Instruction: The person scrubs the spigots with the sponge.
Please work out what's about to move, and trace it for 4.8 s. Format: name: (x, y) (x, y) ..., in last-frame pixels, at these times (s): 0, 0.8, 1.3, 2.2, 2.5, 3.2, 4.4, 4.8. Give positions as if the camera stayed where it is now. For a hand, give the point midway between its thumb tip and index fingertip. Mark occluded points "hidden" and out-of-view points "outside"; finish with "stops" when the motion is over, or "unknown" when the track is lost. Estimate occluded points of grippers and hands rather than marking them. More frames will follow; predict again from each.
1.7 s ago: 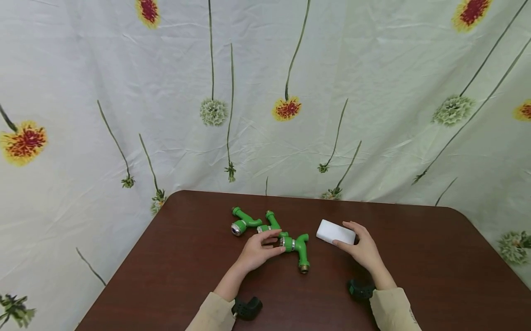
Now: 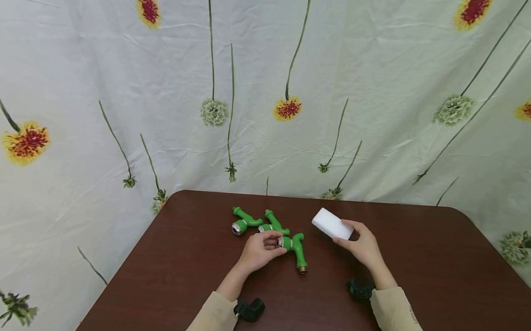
green plastic spigot: (295, 245) (293, 228) (293, 232) (296, 228) (293, 229) (283, 226) (294, 225) (286, 229)
white rectangular sponge: (333, 225) (324, 215) (310, 222) (322, 214) (311, 219) (309, 223) (333, 209) (305, 219)
left hand: (274, 241) (270, 227) stops
right hand: (329, 229) (319, 221) (305, 229) (316, 225) (307, 229) (306, 232) (325, 219) (303, 230)

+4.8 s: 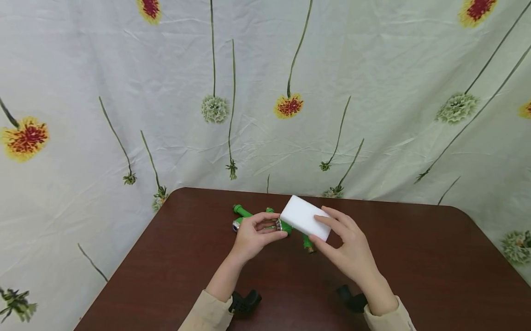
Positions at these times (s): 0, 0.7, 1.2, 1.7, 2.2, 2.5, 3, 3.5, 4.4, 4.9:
green plastic spigot: (287, 227) (295, 222) stops
white rectangular sponge: (306, 218) (331, 210) (326, 216) (324, 215) stops
right hand: (304, 228) (327, 219) (321, 223) (320, 223) stops

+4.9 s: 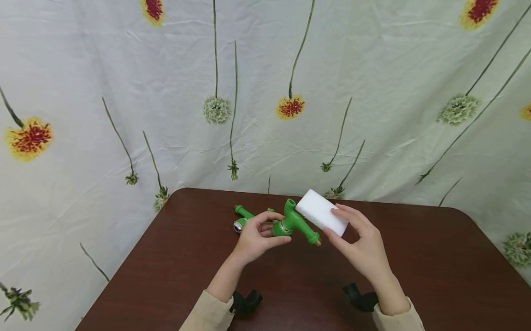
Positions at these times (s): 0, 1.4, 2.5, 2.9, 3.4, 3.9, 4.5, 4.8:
white rectangular sponge: (322, 213) (321, 212) (312, 218) (322, 214) (327, 209) (312, 220) (311, 220) (323, 212)
right hand: (318, 223) (318, 222) (310, 225) (318, 220) (323, 217) (309, 226) (308, 227) (318, 220)

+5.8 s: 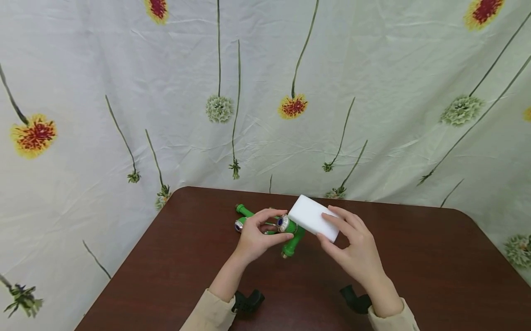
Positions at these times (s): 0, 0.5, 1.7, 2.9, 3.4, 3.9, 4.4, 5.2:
green plastic spigot: (292, 230) (287, 226) (283, 226) (287, 225) (286, 225) (282, 226) stops

